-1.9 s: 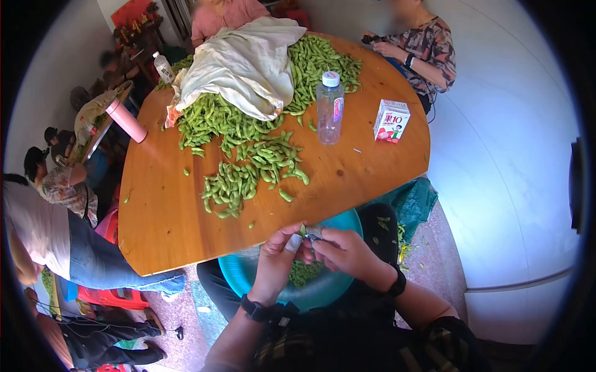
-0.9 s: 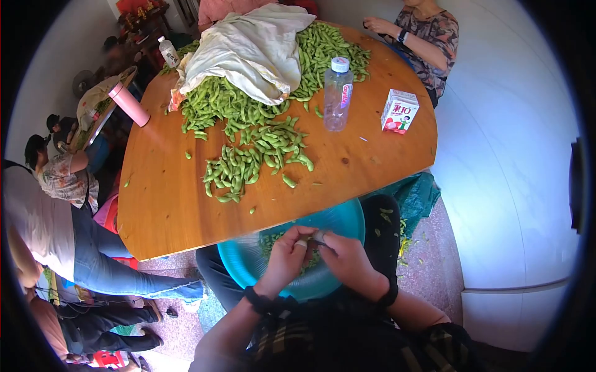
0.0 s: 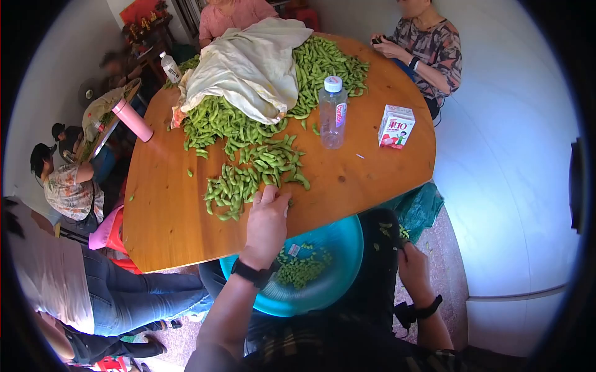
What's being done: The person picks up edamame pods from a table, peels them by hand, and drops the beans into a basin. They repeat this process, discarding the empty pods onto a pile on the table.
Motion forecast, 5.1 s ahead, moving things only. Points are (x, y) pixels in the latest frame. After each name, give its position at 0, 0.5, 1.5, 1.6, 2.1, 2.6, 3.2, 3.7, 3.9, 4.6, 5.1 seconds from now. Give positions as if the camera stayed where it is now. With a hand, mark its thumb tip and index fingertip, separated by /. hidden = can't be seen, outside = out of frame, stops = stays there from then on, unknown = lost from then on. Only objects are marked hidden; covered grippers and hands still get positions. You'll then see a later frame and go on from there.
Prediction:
green edamame pod: (290, 202) (313, 235) (305, 255) (306, 254) (302, 251) (300, 256) (296, 260) (297, 261) (298, 260) (300, 258) (300, 255)
left hand: (283, 206)/(285, 196) (309, 244)/(312, 227) (304, 261)/(305, 250) (304, 260)/(305, 249) (294, 252)/(301, 246) (294, 253)/(301, 249) (287, 261)/(297, 251) (288, 261)/(299, 251) (291, 261)/(301, 251) (294, 258)/(302, 250) (292, 265)/(299, 258)
right hand: (403, 252)/(403, 246) (325, 250)/(317, 243) (315, 262)/(310, 262) (315, 261)/(311, 263) (311, 258)/(309, 252) (306, 261)/(304, 255) (305, 266)/(301, 259) (305, 268)/(301, 266) (307, 265)/(303, 265) (309, 262)/(304, 261) (307, 262)/(303, 257)

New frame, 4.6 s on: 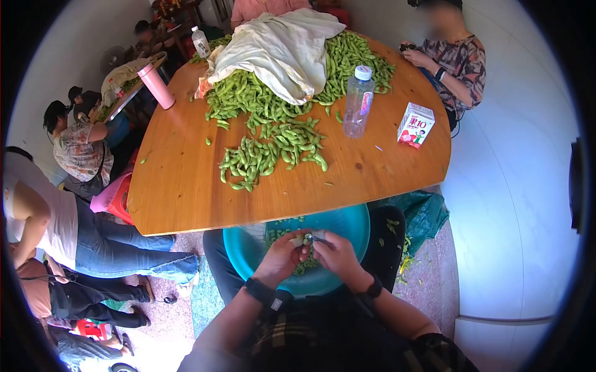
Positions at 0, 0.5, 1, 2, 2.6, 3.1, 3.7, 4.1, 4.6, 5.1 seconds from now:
green edamame pod: hidden hidden hidden (315, 234) (315, 239) (329, 242) hidden hidden hidden hidden
green edamame pod: hidden hidden hidden hidden hidden hidden hidden (327, 215) (316, 238) (312, 241)
left hand: (301, 238)/(310, 232) (298, 246)/(305, 240) (258, 163)/(256, 159) (310, 245)/(312, 222) (310, 249)/(315, 231) (298, 233)/(301, 236) (322, 170)/(328, 162) (322, 224)/(329, 203) (309, 251)/(311, 226) (308, 248)/(317, 234)
right hand: (315, 243)/(311, 242) (314, 243)/(310, 238) (420, 246)/(417, 238) (323, 248)/(324, 256) (322, 245)/(320, 251) (332, 249)/(334, 249) (395, 249)/(394, 244) (339, 226)/(340, 236) (325, 249)/(326, 258) (323, 245)/(320, 247)

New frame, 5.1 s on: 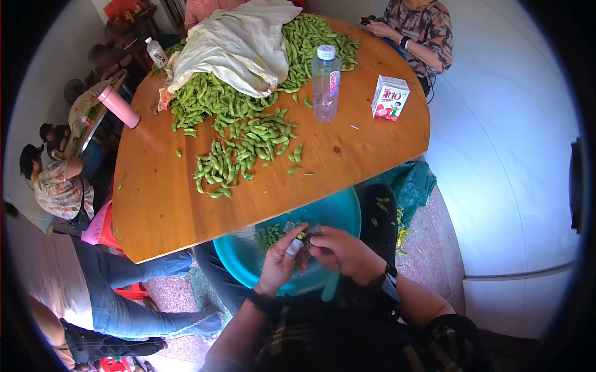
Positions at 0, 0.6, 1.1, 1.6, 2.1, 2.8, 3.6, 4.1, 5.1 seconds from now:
left hand: (300, 243)/(306, 227) (299, 242)/(297, 231) (298, 232)/(303, 232) (288, 230)/(295, 230) (297, 235)/(305, 233) (300, 235)/(302, 231) (294, 244)/(296, 239) (297, 245)/(301, 241) (303, 254)/(302, 247)
right hand: (315, 239)/(312, 241) (307, 245)/(304, 243) (311, 237)/(311, 231) (304, 245)/(304, 234) (312, 231)/(321, 229) (308, 241)/(315, 239) (312, 233)/(321, 232) (310, 241)/(316, 236) (309, 248)/(316, 245)

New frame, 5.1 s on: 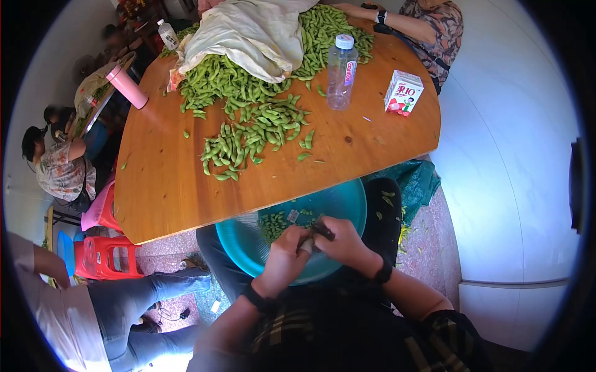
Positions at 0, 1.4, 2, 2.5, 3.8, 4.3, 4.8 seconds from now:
green edamame pod: hidden hidden hidden hidden (275, 162) (279, 170) (308, 208)
left hand: (309, 243)/(308, 235) (305, 236)/(309, 231) (306, 231)/(311, 229) (312, 236)/(315, 232) (279, 168)/(274, 162) (276, 186)/(278, 164) (308, 219)/(307, 196)
right hand: (314, 236)/(322, 234) (320, 236)/(328, 231) (320, 236)/(328, 233) (320, 244)/(326, 239) (377, 179)/(373, 174) (296, 180)/(303, 194) (317, 218)/(312, 218)

